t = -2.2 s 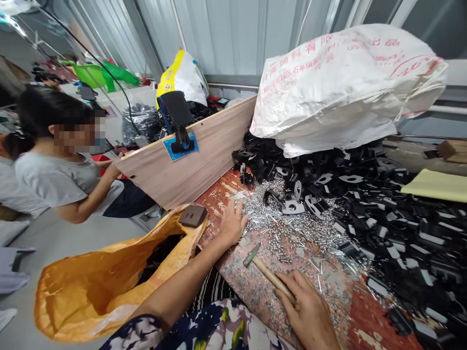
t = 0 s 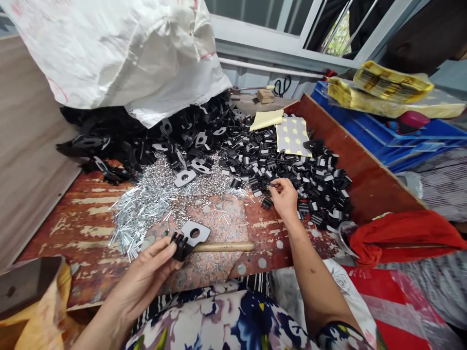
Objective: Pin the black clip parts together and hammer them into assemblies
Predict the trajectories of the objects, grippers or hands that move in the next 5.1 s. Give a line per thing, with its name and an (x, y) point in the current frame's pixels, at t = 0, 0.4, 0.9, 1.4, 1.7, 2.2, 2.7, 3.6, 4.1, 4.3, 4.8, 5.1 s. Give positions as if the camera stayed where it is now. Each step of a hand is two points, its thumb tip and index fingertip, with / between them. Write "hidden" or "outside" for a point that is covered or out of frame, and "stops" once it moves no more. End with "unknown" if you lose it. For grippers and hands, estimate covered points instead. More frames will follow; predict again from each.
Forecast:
black clip plate with hole: (191, 237) (206, 235) (190, 232) (203, 224) (205, 224) (208, 229) (199, 226) (189, 230) (186, 227) (184, 227) (183, 229) (167, 245)
small black clip lever: (273, 187) (248, 202) (234, 221) (208, 230) (207, 229) (208, 236) (197, 231) (185, 237) (174, 238) (177, 240) (176, 246) (162, 252)
thin metal pin: hidden hidden hidden hidden hidden hidden hidden hidden (202, 223) (182, 234) (177, 245) (173, 253)
left hand: (180, 248)/(179, 243) (201, 240)/(200, 242) (184, 238)/(184, 240) (201, 237)/(205, 236) (206, 234)/(210, 232) (205, 238)/(208, 243) (198, 236)/(195, 242) (189, 237)/(181, 249) (169, 224)/(176, 232) (179, 224)/(184, 233) (179, 228)/(180, 235) (165, 260)/(161, 247)
right hand: (269, 187)/(268, 185) (247, 202)/(247, 203) (240, 222)/(232, 222) (217, 221)/(207, 221) (216, 224)/(207, 225) (214, 238)/(205, 237) (231, 204)/(230, 208) (220, 210)/(214, 213) (208, 218)/(206, 221) (188, 230)/(189, 236) (185, 242)/(175, 249) (179, 247)/(173, 257)

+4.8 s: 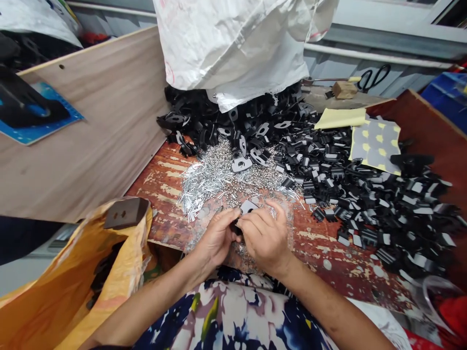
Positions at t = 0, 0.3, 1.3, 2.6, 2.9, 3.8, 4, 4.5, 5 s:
wooden-handled hammer: hidden hidden (238, 251) (251, 243) stops
black clip plate with hole: (244, 214) (233, 223) hidden hidden hidden hidden hidden hidden hidden
black clip plate with hole: hidden hidden hidden (261, 160) (239, 209) (224, 240) (227, 237) (246, 232) (236, 234)
small black clip lever: hidden hidden hidden hidden hidden (276, 228) (269, 230) (246, 239) (237, 243)
left hand: (242, 211)/(238, 217) (232, 237)/(226, 223) (180, 251)/(190, 261) unknown
right hand: (245, 226)/(236, 230) (241, 230)/(236, 236) (242, 265)/(224, 248) (268, 164)/(261, 162) (259, 211)/(244, 211) (284, 229)/(273, 224) (281, 231)/(267, 223) (254, 232)/(244, 231) (244, 243)/(230, 237)

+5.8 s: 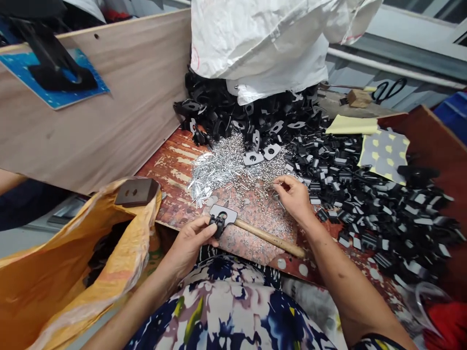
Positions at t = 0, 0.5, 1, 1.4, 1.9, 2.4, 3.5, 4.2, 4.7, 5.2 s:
wooden-handled hammer: (257, 232) (257, 232) (257, 232) (257, 232) (257, 232) (257, 232) (249, 227) (221, 237) (229, 229) (255, 233)
black clip plate with hole: (222, 218) (223, 218) (223, 218) (229, 229) (205, 222) (212, 215) (169, 257) (192, 252) (186, 247) hidden
small black clip lever: (218, 225) (220, 225) (221, 224) (227, 242) (194, 230) (203, 227) hidden hidden hidden hidden
thin metal pin: hidden hidden hidden hidden hidden (211, 220) (168, 238) (189, 233) hidden hidden
left hand: (219, 226)/(217, 232) (222, 228)/(220, 231) (225, 229)/(222, 236) (235, 247)/(228, 259) (195, 226)/(193, 234) (205, 211)/(208, 219) (162, 240)/(175, 234) (183, 225)/(184, 240) (180, 226)/(188, 229) (138, 239)/(139, 235)
right hand: (275, 185)/(272, 186) (268, 195)/(269, 200) (270, 197)/(270, 200) (234, 249)/(239, 238) (227, 191)/(226, 198) (218, 217)/(212, 222) (241, 230)/(247, 226) (230, 241)/(213, 224) (233, 235)/(225, 224) (245, 160)/(254, 159)

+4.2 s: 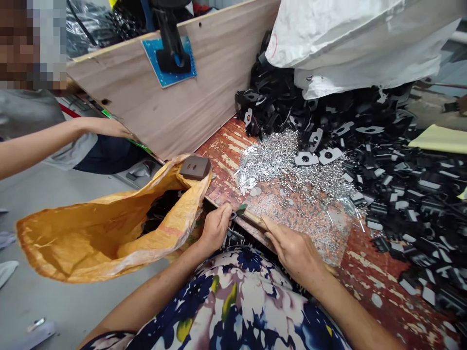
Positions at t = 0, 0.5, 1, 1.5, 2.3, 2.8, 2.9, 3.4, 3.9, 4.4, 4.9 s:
wooden-handled hammer: (267, 229) (273, 225) (300, 237) stops
black clip plate with hole: (306, 158) (306, 158) (311, 158) (285, 226) (323, 241) (307, 229) (301, 228) (292, 225) (292, 231) (291, 225) (283, 218)
small black clip lever: hidden hidden hidden hidden (341, 236) (306, 238) (301, 236) (288, 227) (285, 231) (280, 225) (274, 227)
thin metal pin: hidden hidden hidden hidden hidden hidden hidden hidden hidden (323, 224) (286, 225)
left hand: (230, 207)/(228, 220) (230, 207)/(234, 212) (199, 207)/(199, 204) (295, 215)/(289, 215) (324, 250)/(312, 246) (310, 242)/(305, 245) (305, 240)/(299, 246) (297, 232)/(287, 235) (294, 234)/(275, 241) (282, 218)/(278, 222) (287, 211)/(278, 224)
right hand: (275, 236)/(263, 214) (275, 231)/(268, 218) (300, 159)/(309, 160) (305, 235)/(289, 226) (352, 240)/(339, 230) (309, 243)/(302, 225) (305, 244)/(297, 226) (312, 216)/(305, 219) (327, 228)/(316, 225) (329, 224)/(325, 225) (293, 223)/(293, 229)

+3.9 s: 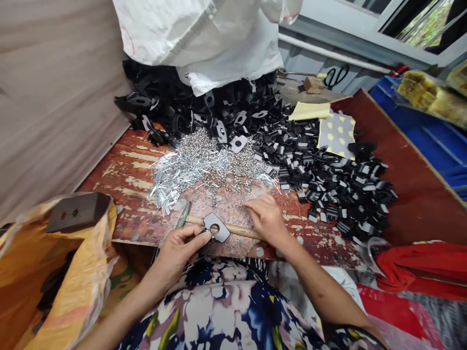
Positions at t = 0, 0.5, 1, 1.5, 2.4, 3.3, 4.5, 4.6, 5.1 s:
wooden-handled hammer: (228, 228) (228, 228) (228, 228) (228, 228) (222, 234) (208, 233) (221, 231) stops
black clip plate with hole: (215, 228) (203, 226) (191, 226) (194, 220) (155, 262) (150, 265) hidden hidden hidden
small black clip lever: (206, 233) (193, 232) (185, 239) (188, 237) (154, 252) hidden hidden hidden hidden
black clip plate with hole: hidden hidden hidden hidden hidden hidden (224, 126) (220, 126) (215, 224)
thin metal pin: hidden (235, 209) (193, 232) (193, 232) (155, 241) (150, 243) hidden hidden hidden
left hand: (211, 232)/(201, 248) (190, 226)/(193, 230) (191, 217)/(193, 232) (192, 218)/(196, 228) (153, 239)/(163, 240) (142, 241)/(151, 255) (84, 268)/(94, 257) (135, 253)/(136, 252) (214, 246)/(207, 242)
right hand: (245, 208)/(238, 209) (240, 207)/(236, 209) (199, 226)/(200, 232) (202, 232)/(195, 241) (250, 236)/(243, 242) (215, 248)/(194, 230) (224, 130)/(220, 118) (220, 124)/(216, 115) (232, 203)/(225, 196)

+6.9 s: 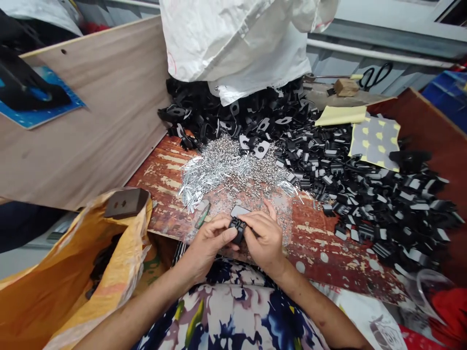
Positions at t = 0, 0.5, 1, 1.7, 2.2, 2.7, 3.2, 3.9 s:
black clip plate with hole: (239, 219) (215, 219) (216, 223) (234, 223) (232, 223) (220, 215) (217, 213) (213, 218)
small black clip lever: (238, 227) (212, 228) (212, 231) (226, 232) (223, 230) (212, 229) (208, 228) hidden
left hand: (241, 228)/(242, 236) (214, 232)/(217, 235) (214, 232)/(215, 238) (233, 235)/(223, 248) (224, 230)/(221, 240) (214, 215)/(218, 223) (211, 214)/(215, 220) (209, 219)/(200, 228)
right hand: (246, 222)/(234, 220) (240, 209)/(231, 211) (250, 197)/(251, 201) (240, 240)/(228, 236) (279, 200)/(274, 205) (229, 227)/(213, 227) (216, 232)/(208, 234) (198, 240)/(196, 240)

